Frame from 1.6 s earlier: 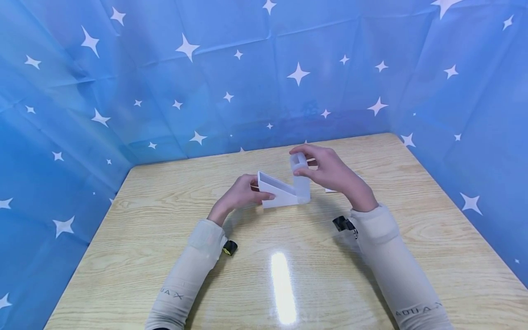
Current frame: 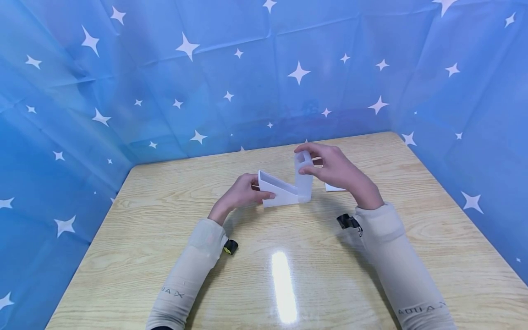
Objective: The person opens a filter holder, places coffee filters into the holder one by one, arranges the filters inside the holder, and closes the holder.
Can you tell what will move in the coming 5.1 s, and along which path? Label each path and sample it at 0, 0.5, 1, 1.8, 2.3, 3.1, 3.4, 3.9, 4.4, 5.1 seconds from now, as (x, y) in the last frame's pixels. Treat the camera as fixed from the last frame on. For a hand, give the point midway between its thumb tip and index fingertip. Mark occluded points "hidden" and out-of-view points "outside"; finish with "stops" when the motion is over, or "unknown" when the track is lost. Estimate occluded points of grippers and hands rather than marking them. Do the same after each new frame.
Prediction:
right hand: (304, 161) (305, 161) (306, 161) (309, 161) (310, 161) (313, 160) (314, 160) (317, 160) (320, 160) (321, 161)

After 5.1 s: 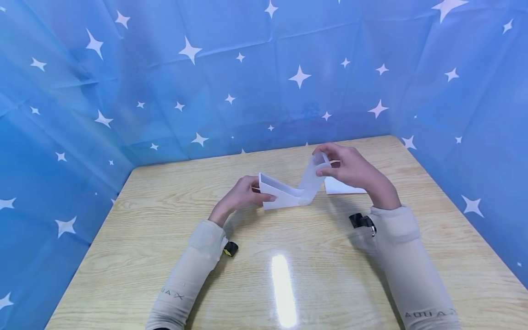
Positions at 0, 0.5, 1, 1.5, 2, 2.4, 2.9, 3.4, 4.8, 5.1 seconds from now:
right hand: (321, 163) (323, 163) (324, 163) (326, 163) (326, 164) (327, 164) (329, 165) (331, 165) (335, 166) (337, 166)

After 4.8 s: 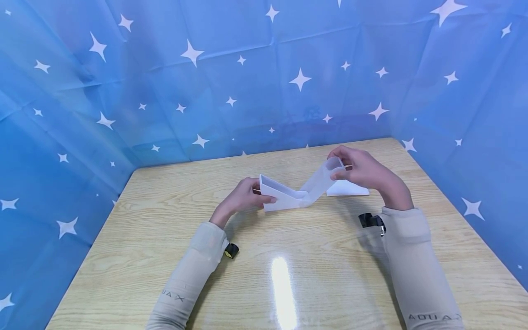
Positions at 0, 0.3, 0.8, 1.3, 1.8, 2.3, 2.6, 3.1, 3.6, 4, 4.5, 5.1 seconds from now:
right hand: (335, 168) (337, 168) (337, 169) (339, 170) (340, 170) (341, 170) (341, 171) (352, 170) (353, 179) (358, 177) (359, 180) (365, 179)

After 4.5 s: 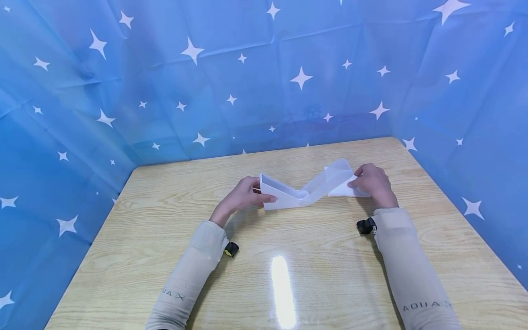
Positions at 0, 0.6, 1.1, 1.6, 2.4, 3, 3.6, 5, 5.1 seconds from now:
white paper coffee filter: (345, 184) (347, 184) (350, 181) (356, 173) (354, 150) (349, 149) (339, 143) (310, 159) (308, 161)
right hand: (360, 179) (365, 178) (369, 176) (374, 170) (374, 148) (370, 146) (362, 146) (333, 162) (331, 163)

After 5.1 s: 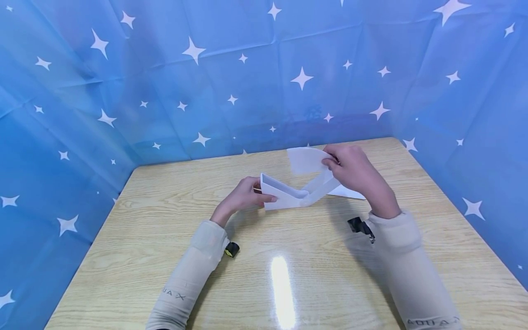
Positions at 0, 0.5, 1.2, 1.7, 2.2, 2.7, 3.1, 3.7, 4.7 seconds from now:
white paper coffee filter: (309, 160) (300, 167) (294, 171) (288, 179) (286, 182) (284, 185) (283, 186) (283, 187) (281, 190)
right hand: (331, 163) (322, 169) (316, 174) (313, 180) (311, 182) (309, 184) (307, 186) (306, 187) (296, 194)

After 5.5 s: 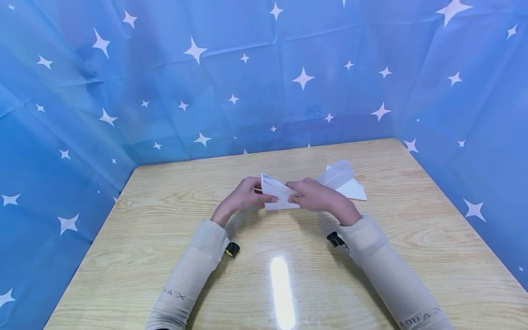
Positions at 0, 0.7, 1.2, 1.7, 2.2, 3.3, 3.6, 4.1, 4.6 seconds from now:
right hand: (291, 195) (293, 200) (294, 200) (295, 196) (308, 182) (352, 152) (356, 153) (359, 162) (365, 170)

